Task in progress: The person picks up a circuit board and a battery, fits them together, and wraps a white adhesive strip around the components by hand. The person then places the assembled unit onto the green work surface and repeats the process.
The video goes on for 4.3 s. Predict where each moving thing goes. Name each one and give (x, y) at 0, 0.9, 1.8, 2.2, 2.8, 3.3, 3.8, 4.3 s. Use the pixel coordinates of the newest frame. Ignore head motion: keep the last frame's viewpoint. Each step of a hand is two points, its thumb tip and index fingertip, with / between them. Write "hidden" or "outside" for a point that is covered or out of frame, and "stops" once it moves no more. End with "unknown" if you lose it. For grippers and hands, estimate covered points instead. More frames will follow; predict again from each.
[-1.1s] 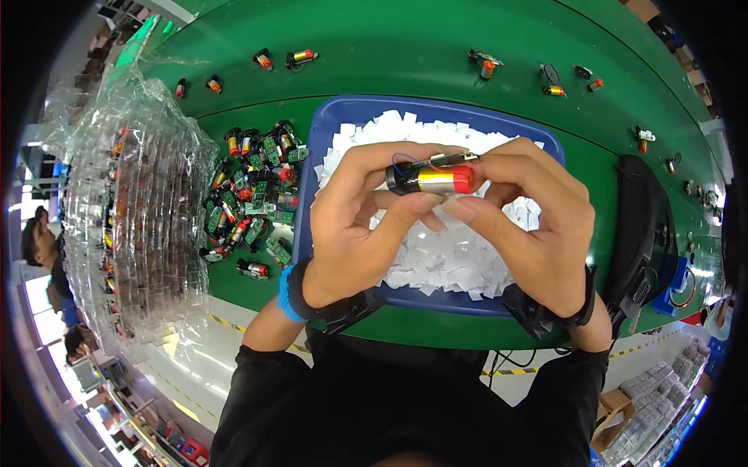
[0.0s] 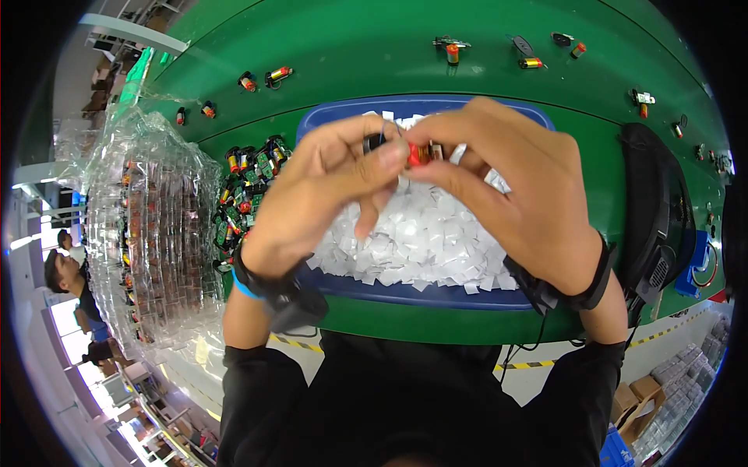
battery and circuit board unit: (409, 152) (315, 65) stops
battery and circuit board unit: (451, 49) (449, 50) (372, 154) (382, 165) (384, 177) (408, 184) (396, 198) (382, 182)
white adhesive strip: hidden hidden (426, 159) (423, 180) hidden hidden hidden hidden
left hand: (395, 136)/(416, 144) (447, 45)/(443, 29) (374, 167)/(379, 144) (400, 189)/(407, 169) (389, 179)/(393, 174) (403, 200)/(409, 181) (398, 188)/(415, 165) (402, 195)/(421, 161)
right hand: (432, 176)/(422, 127) (473, 136)/(480, 104) (464, 166)/(437, 150) (444, 182)/(441, 164) (442, 164)/(423, 131) (431, 200)/(430, 165) (442, 216)/(426, 188) (443, 193)/(427, 182)

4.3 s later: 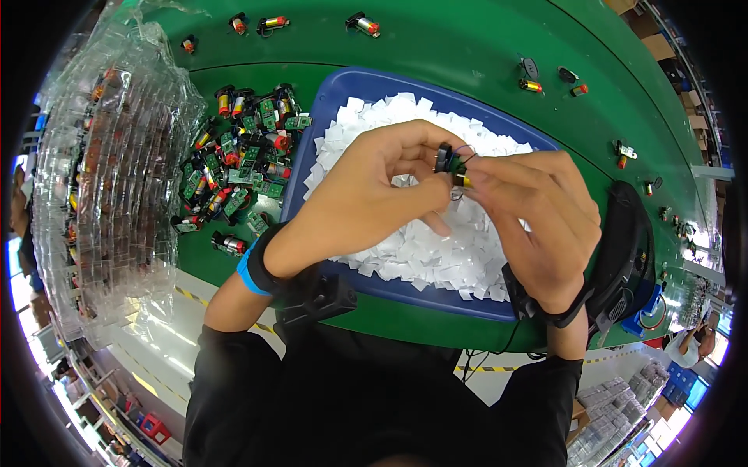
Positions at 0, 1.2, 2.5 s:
battery and circuit board unit: (456, 169) (464, 160) (475, 142)
left hand: (451, 186)/(468, 158) (456, 187)/(457, 135) (495, 136)/(482, 142)
right hand: (484, 194)/(487, 182) (483, 195)/(496, 168) (482, 190)/(488, 137)

